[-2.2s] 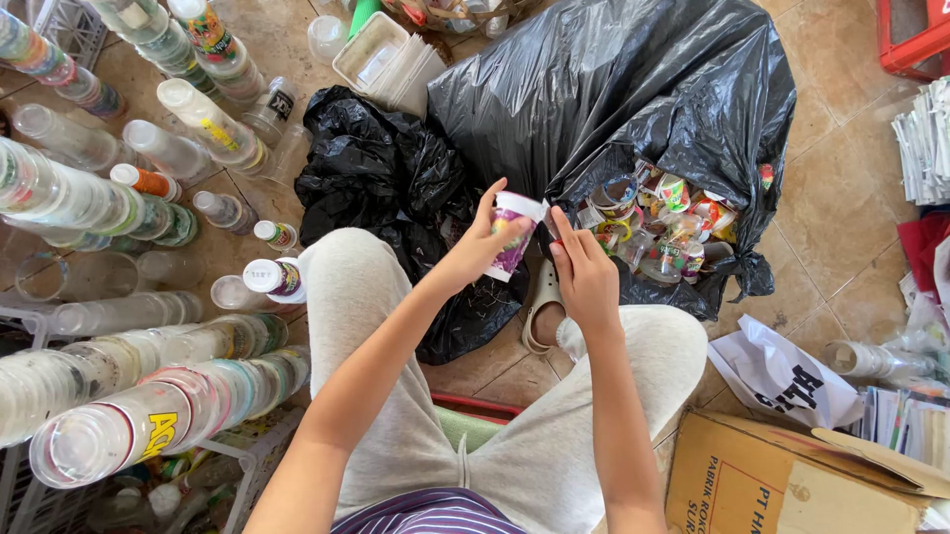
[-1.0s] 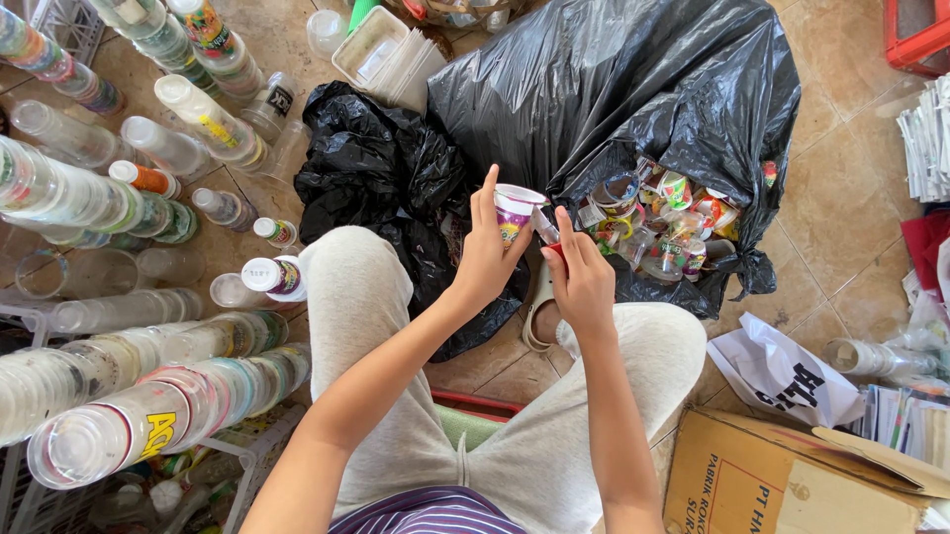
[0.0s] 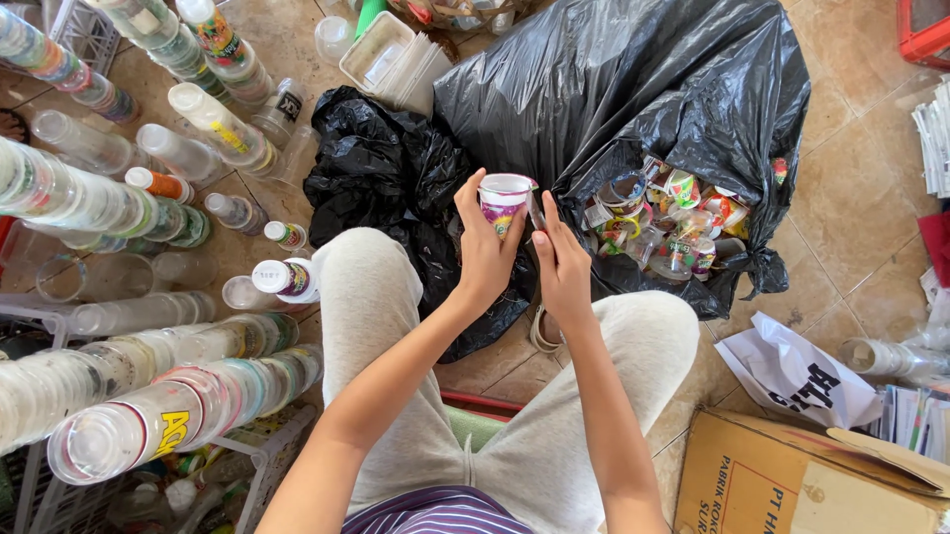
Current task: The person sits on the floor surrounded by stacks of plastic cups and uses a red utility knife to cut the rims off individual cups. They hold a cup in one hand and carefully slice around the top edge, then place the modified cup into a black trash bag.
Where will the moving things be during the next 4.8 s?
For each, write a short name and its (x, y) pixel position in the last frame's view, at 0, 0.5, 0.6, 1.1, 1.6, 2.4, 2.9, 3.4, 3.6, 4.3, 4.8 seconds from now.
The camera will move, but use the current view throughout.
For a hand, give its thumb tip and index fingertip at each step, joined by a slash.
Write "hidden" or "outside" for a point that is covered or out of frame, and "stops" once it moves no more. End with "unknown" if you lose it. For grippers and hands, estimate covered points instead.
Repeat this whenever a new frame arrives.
purple-labeled plastic cup: (503, 206) (514, 210) (512, 206) (515, 206) (510, 203) (519, 215) (505, 229) (508, 245) (510, 248) (507, 243) (502, 239)
red utility knife: (539, 221) (552, 214) (551, 219) (551, 216) (546, 216) (550, 224) (561, 220) (540, 227) (545, 223) (534, 210) (526, 219)
left hand: (524, 209)/(478, 169) (538, 217)/(494, 178) (533, 214)/(489, 174) (536, 216)/(492, 171) (529, 209)/(489, 162) (543, 221)/(509, 166) (497, 193)/(501, 188) (498, 195)/(502, 210) (501, 200)/(502, 210) (490, 198)/(489, 205) (490, 196)/(488, 198)
right hand: (539, 235)/(545, 195) (556, 224)/(563, 183) (553, 229)/(560, 189) (555, 224)/(559, 188) (554, 222)/(554, 190) (560, 218)/(559, 189) (569, 220)/(565, 193) (534, 228)/(553, 193) (540, 223)/(558, 191) (533, 218)/(542, 186) (540, 223)/(537, 192)

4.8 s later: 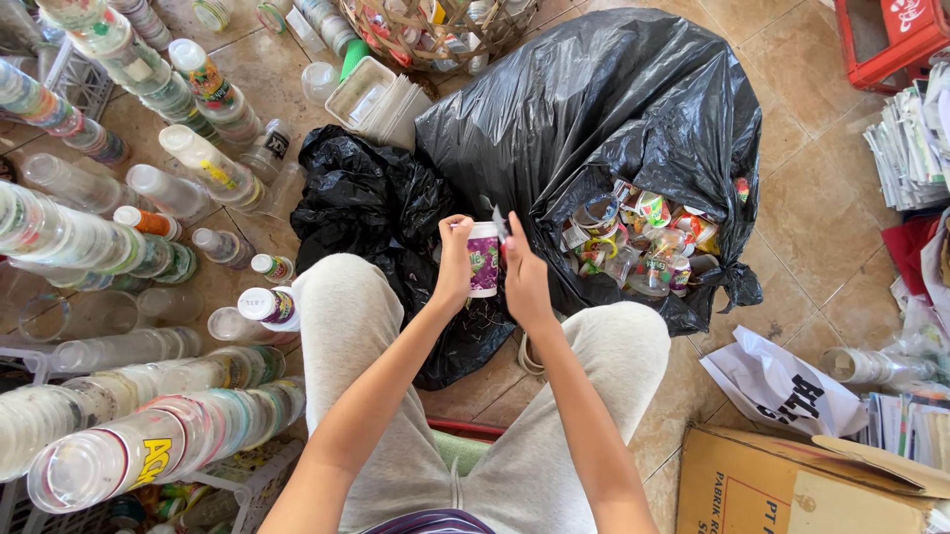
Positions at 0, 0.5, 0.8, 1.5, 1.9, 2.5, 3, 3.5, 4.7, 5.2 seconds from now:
purple-labeled plastic cup: (482, 258) (476, 242) (481, 247) (495, 264) (500, 253) (468, 237) (475, 257) (486, 260) (482, 231) (483, 236)
red utility knife: (503, 237) (509, 250) (532, 259) (559, 246) (569, 242) (526, 240) (507, 252) (513, 254) stops
left hand: (469, 217)/(468, 219) (469, 216)/(458, 206) (474, 209)/(474, 202) (508, 227)/(502, 219) (507, 247)/(507, 210) (497, 254)/(452, 200) (464, 203)/(469, 221) (483, 216)/(484, 211) (498, 236)/(471, 198) (505, 247)/(473, 202)
right hand: (516, 240)/(513, 212) (522, 237)/(487, 249) (529, 230)/(515, 222) (530, 231)/(543, 220) (552, 219)/(562, 220) (502, 231)/(511, 222) (494, 242)/(502, 255) (503, 246)/(509, 258) (523, 248)/(507, 280) (524, 244)/(508, 277)

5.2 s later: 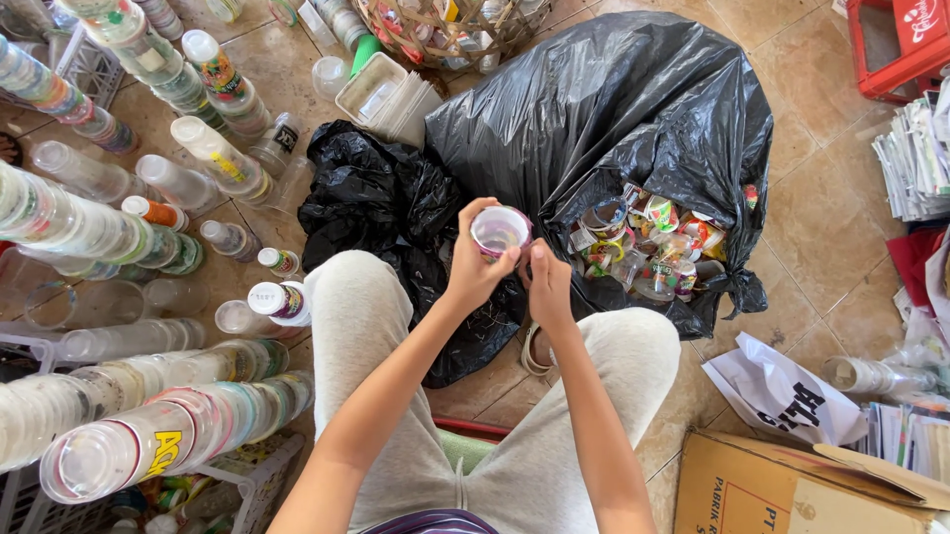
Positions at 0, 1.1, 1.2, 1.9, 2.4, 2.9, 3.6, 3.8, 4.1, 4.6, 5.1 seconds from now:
purple-labeled plastic cup: (500, 236) (504, 235) (499, 229) (495, 234) (498, 236) (508, 241) (511, 255) (508, 252) (512, 243) (512, 233) (517, 239)
left hand: (521, 248)/(491, 202) (523, 248)/(496, 193) (512, 241)/(494, 189) (525, 241)/(492, 204) (530, 247)/(504, 204) (532, 265)/(518, 187) (529, 287)/(533, 192) (521, 281)/(531, 185) (523, 266)/(507, 214) (530, 250)/(508, 189) (542, 259)/(521, 200)
right hand: (541, 246)/(523, 278) (550, 236)/(516, 277) (545, 242)/(516, 278) (543, 248)/(515, 264) (555, 242)/(519, 278) (564, 239)/(526, 277) (568, 238)/(535, 290) (563, 244)/(532, 295) (569, 241)/(531, 286) (560, 242)/(523, 274) (566, 233)/(527, 257)

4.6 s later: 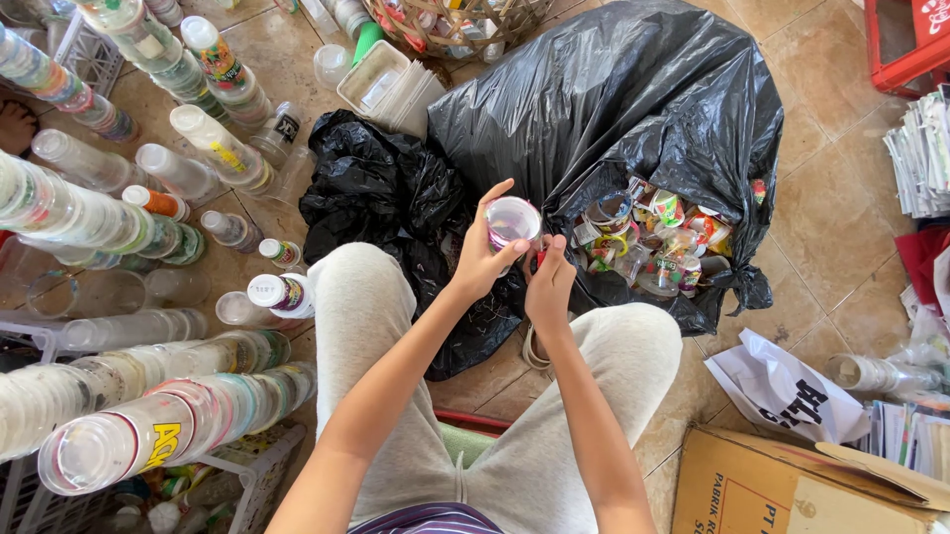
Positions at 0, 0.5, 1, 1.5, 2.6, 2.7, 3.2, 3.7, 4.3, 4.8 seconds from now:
purple-labeled plastic cup: (512, 227) (517, 233) (509, 227) (510, 227) (502, 239) (505, 253) (504, 248) (500, 230) (505, 248) (497, 263)
red utility knife: (540, 257) (548, 250) (540, 252) (549, 245) (563, 237) (565, 235) (558, 233) (568, 233) (557, 238) (545, 257)
left hand: (530, 244)/(508, 182) (543, 253)/(521, 193) (531, 243)/(514, 187) (530, 240)/(520, 203) (519, 249)/(520, 216) (510, 250)/(531, 226) (516, 260)/(525, 233) (522, 263)/(509, 184) (525, 280)/(521, 208) (498, 210)/(515, 223)
right hand: (561, 236)/(523, 268) (567, 227)/(528, 251) (558, 231)/(520, 267) (580, 220)/(531, 246) (539, 225)/(545, 235) (545, 224)/(551, 232) (528, 231)/(537, 227) (535, 221)/(542, 216) (530, 228)/(537, 222) (559, 228)/(531, 238)

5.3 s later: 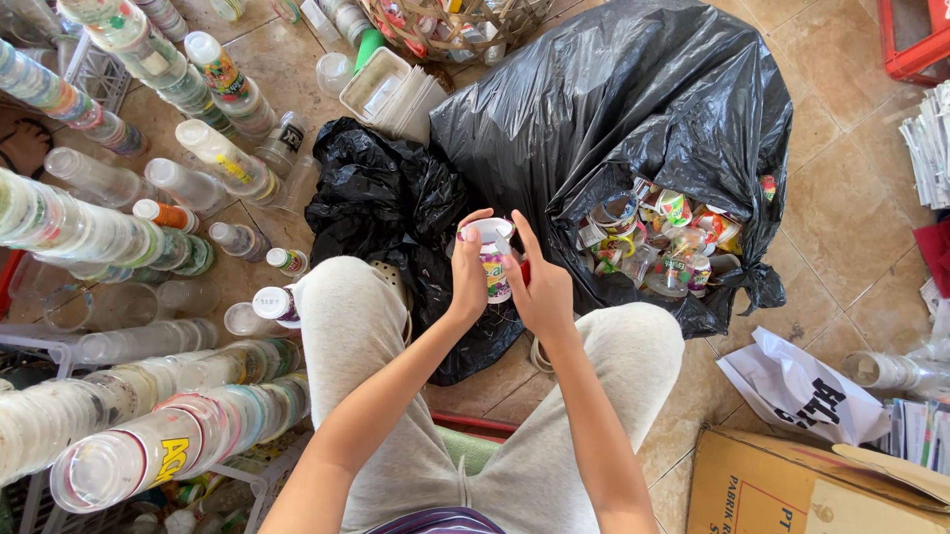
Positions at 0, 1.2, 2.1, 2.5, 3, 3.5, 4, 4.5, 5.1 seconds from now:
purple-labeled plastic cup: (491, 258) (498, 246) (496, 242) (497, 243) (503, 255) (512, 280) (494, 233) (506, 237) (496, 240)
red utility knife: (522, 267) (536, 247) (535, 272) (538, 266) (538, 270) (542, 256) (570, 276) (569, 265) (562, 277)
left hand: (469, 230)/(491, 212) (506, 236)/(495, 210) (511, 261)/(486, 186) (524, 266)/(493, 205) (517, 284)/(496, 231) (513, 312)/(519, 260) (506, 241)/(499, 200) (518, 262)/(510, 205) (515, 262)/(494, 216)
right hand: (509, 258)/(517, 212) (535, 235)/(551, 192) (553, 256)/(524, 283) (533, 263)/(547, 248) (556, 262)/(537, 266) (562, 251)/(556, 279) (596, 246)/(556, 252) (538, 247)/(546, 243) (545, 249)/(539, 249)

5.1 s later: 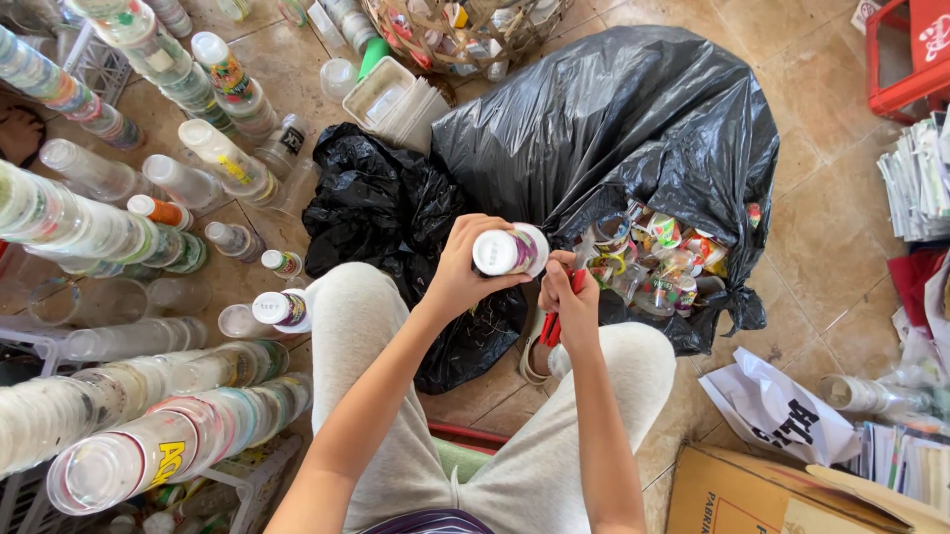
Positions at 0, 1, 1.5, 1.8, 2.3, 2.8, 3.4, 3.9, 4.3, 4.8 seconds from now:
purple-labeled plastic cup: (509, 251) (491, 234) (492, 242) (492, 239) (489, 241) (486, 235) (458, 210) (472, 235) stops
red utility knife: (570, 289) (541, 274) (536, 272) (535, 276) (531, 282) (536, 274) (536, 268) (518, 276) (521, 280) (520, 270)
left hand: (527, 273)/(509, 227) (520, 257)/(489, 209) (532, 272)/(474, 208) (532, 272)/(475, 204) (530, 274)/(477, 202) (531, 273)/(476, 196) (488, 225)/(439, 181) (493, 221)/(470, 205) stops
right hand: (554, 261)/(549, 260) (562, 258)/(530, 288) (548, 252)/(526, 285) (551, 256)/(529, 288) (549, 262)/(519, 294) (557, 258)/(526, 292) (555, 256)/(535, 289) (539, 258)/(515, 291) (544, 262)/(514, 297) (543, 247)/(507, 287)

